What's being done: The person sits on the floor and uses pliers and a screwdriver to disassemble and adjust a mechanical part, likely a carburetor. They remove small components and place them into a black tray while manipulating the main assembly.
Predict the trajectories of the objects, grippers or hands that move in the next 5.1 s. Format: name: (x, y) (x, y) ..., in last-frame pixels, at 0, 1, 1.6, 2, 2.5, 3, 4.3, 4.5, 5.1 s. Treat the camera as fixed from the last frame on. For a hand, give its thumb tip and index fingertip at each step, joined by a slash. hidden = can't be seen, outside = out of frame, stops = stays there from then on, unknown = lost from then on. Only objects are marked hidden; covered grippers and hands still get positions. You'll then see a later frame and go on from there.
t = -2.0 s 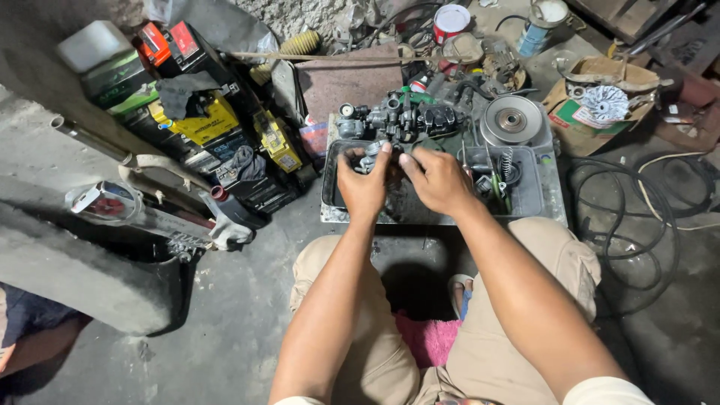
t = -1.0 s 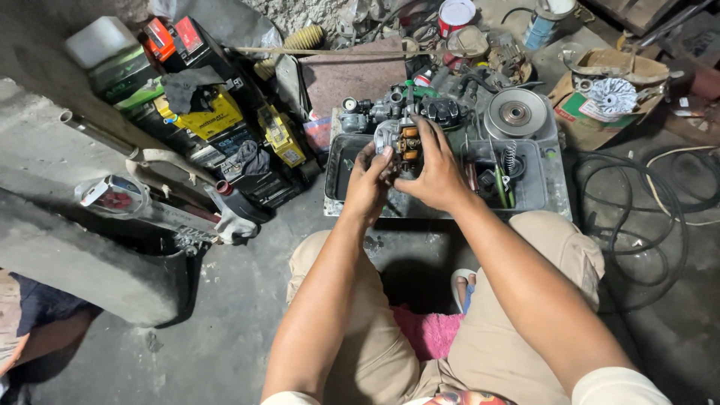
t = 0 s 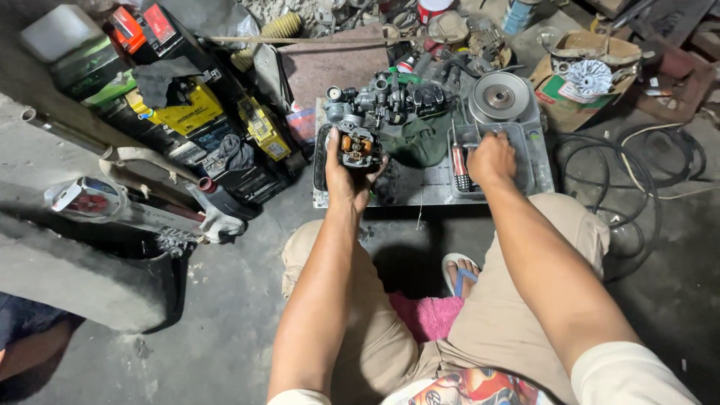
carburetor with orange floats: (358, 146) (360, 146) (358, 139) (356, 135) (359, 132) (373, 136) (381, 138) (379, 133) (384, 136)
green-handled pliers: hidden (477, 121) (459, 131) (409, 168) (389, 185) (394, 184) (391, 185) (394, 182) (400, 182)
left hand: (330, 123)/(353, 130) (338, 133)/(354, 137) (336, 123)/(351, 133) (325, 116)/(345, 125) (333, 117)/(351, 132) (357, 124)/(363, 133) (354, 132)/(374, 136) (343, 121)/(377, 129) (352, 112)/(374, 137)
right hand: (471, 152)/(486, 144) (485, 148)/(490, 137) (442, 136)/(456, 151) (405, 177)/(414, 194) (385, 191)/(400, 205) (390, 188)/(401, 204) (361, 209)/(380, 217) (372, 206)/(387, 213) (380, 204)/(392, 213)

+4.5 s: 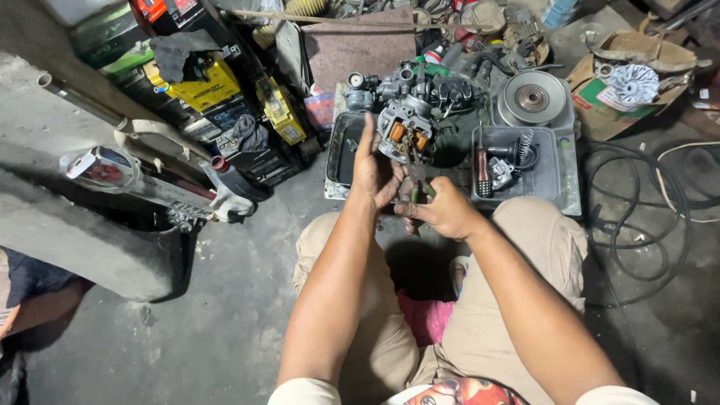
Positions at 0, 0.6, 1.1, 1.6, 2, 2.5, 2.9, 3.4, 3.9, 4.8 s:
carburetor with orange floats: (406, 129) (411, 133) (405, 141) (394, 146) (387, 139) (372, 132) (382, 152) (391, 159) (395, 165) (390, 167)
green-handled pliers: (417, 182) (423, 184) (421, 189) (410, 187) (403, 190) (393, 191) (405, 197) (408, 198) (410, 199) (402, 205)
left hand: (371, 113)/(405, 125) (381, 105)/(399, 131) (365, 107)/(399, 128) (381, 116)/(393, 123) (357, 119)/(378, 127) (334, 117)/(368, 115) (368, 110)/(382, 122) (382, 121)/(374, 128) (389, 125)/(383, 136) (396, 142)/(381, 144)
right hand: (391, 205)/(406, 214) (400, 204)/(411, 214) (404, 216)/(412, 220) (409, 211)/(414, 214) (393, 212)/(400, 216) (377, 215)/(386, 224) (398, 210)/(414, 221) (402, 211)/(423, 221) (408, 213)/(422, 223) (398, 230)/(409, 232)

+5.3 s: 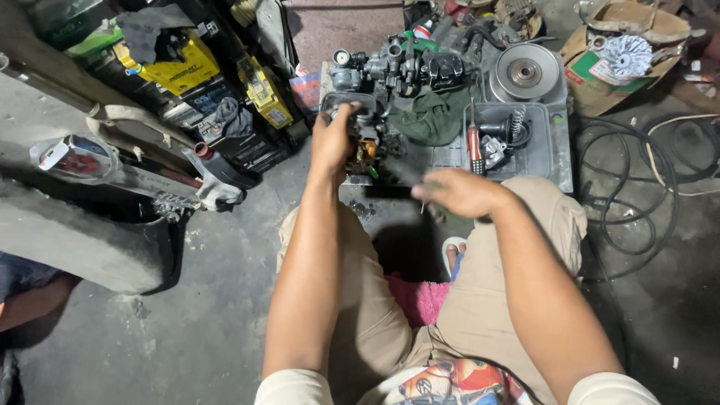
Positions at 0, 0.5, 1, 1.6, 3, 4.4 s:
carburetor with orange floats: (366, 141) (353, 130) (357, 131) (376, 133) (374, 136) (357, 124)
green-handled pliers: (425, 191) (492, 135) (489, 148) stops
red and white screwdriver: (474, 145) (474, 145) (474, 145) (474, 145) (474, 145) (453, 148)
left hand: (360, 102)/(347, 111) (330, 96)/(341, 107) (338, 97)/(347, 107) (359, 97)/(360, 112) (360, 94)/(357, 114) (324, 99)/(329, 110)
right hand: (422, 192)/(430, 201) (491, 138)/(501, 135) (517, 122)/(519, 128) (510, 119)/(509, 127) (500, 117)/(502, 124) (449, 129)/(448, 119)

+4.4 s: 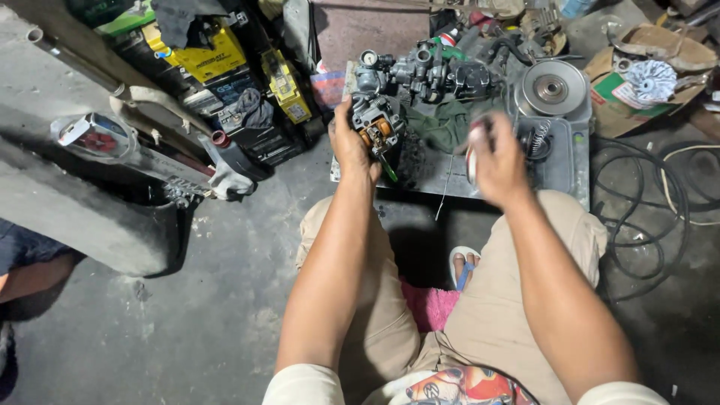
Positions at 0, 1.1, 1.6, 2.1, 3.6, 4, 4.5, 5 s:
carburetor with orange floats: (376, 121) (356, 120) (351, 113) (356, 114) (357, 118) (364, 124) stops
red and white screwdriver: (474, 152) (420, 184) (413, 188) (419, 191) (447, 157) (451, 157) (490, 127) hidden
left hand: (346, 94)/(348, 105) (334, 98)/(325, 107) (337, 101)/(320, 104) (359, 110)/(331, 103) (319, 104)/(342, 93) (325, 108)/(347, 98) stops
right hand: (472, 133)/(470, 122) (414, 194)/(407, 169) (410, 195)/(406, 171) (406, 199)/(406, 180) (451, 159)/(448, 151) (445, 161)/(458, 157) (486, 140)/(510, 123) (479, 137)/(496, 139)

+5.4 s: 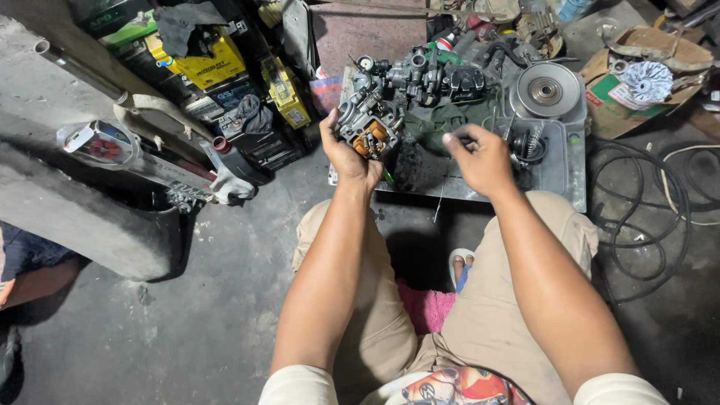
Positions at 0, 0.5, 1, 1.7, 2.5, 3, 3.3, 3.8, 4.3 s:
carburetor with orange floats: (367, 126) (367, 125) (369, 125) (369, 125) (368, 124) (368, 125) (367, 126) (390, 120) (451, 133)
left hand: (330, 105)/(355, 96) (330, 105)/(355, 100) (332, 103)/(356, 97) (332, 103)/(356, 98) (332, 104)/(355, 98) (332, 103)/(355, 97) (330, 106)/(353, 101) (416, 118)/(386, 99) (456, 164)/(438, 98)
right hand: (451, 139)/(452, 139) (440, 148)/(442, 148) (441, 149)/(443, 148) (440, 149)/(442, 148) (442, 149)/(442, 148) (439, 150)/(441, 149) (439, 152)/(441, 150) (464, 132)/(465, 132) (473, 133)/(472, 133)

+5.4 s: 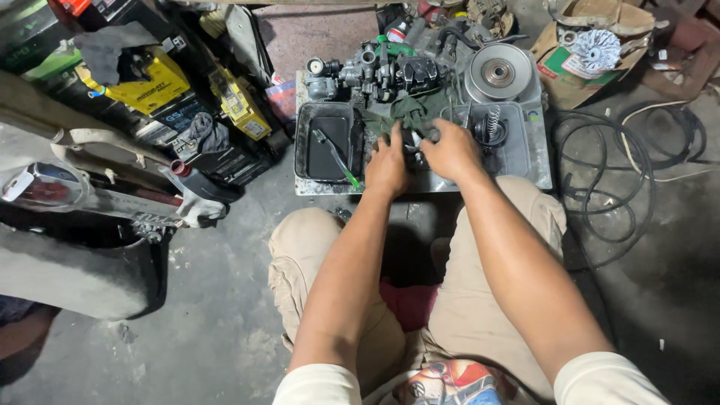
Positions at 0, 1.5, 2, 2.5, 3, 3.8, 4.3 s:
carburetor with orange floats: (414, 146) (403, 142) (402, 141) hidden hidden (385, 145) hidden
metal carburetor float bowl: hidden hidden hidden (462, 113) (346, 130) (313, 117) (291, 116)
green toothbrush: (338, 159) (338, 159) (338, 159) (338, 159) (338, 159) (327, 161) (341, 140)
left hand: (408, 175)/(395, 124) (394, 158)/(387, 129) (420, 144)/(396, 120) (444, 148)/(410, 88) (365, 155)/(337, 124) (326, 141)/(302, 96) (312, 136)/(281, 93)
right hand: (425, 144)/(430, 130) (486, 152)/(489, 148) (486, 150)/(486, 150) (475, 111)/(494, 115) (351, 99)/(375, 118) (345, 191)/(351, 179) (364, 154)/(366, 146)

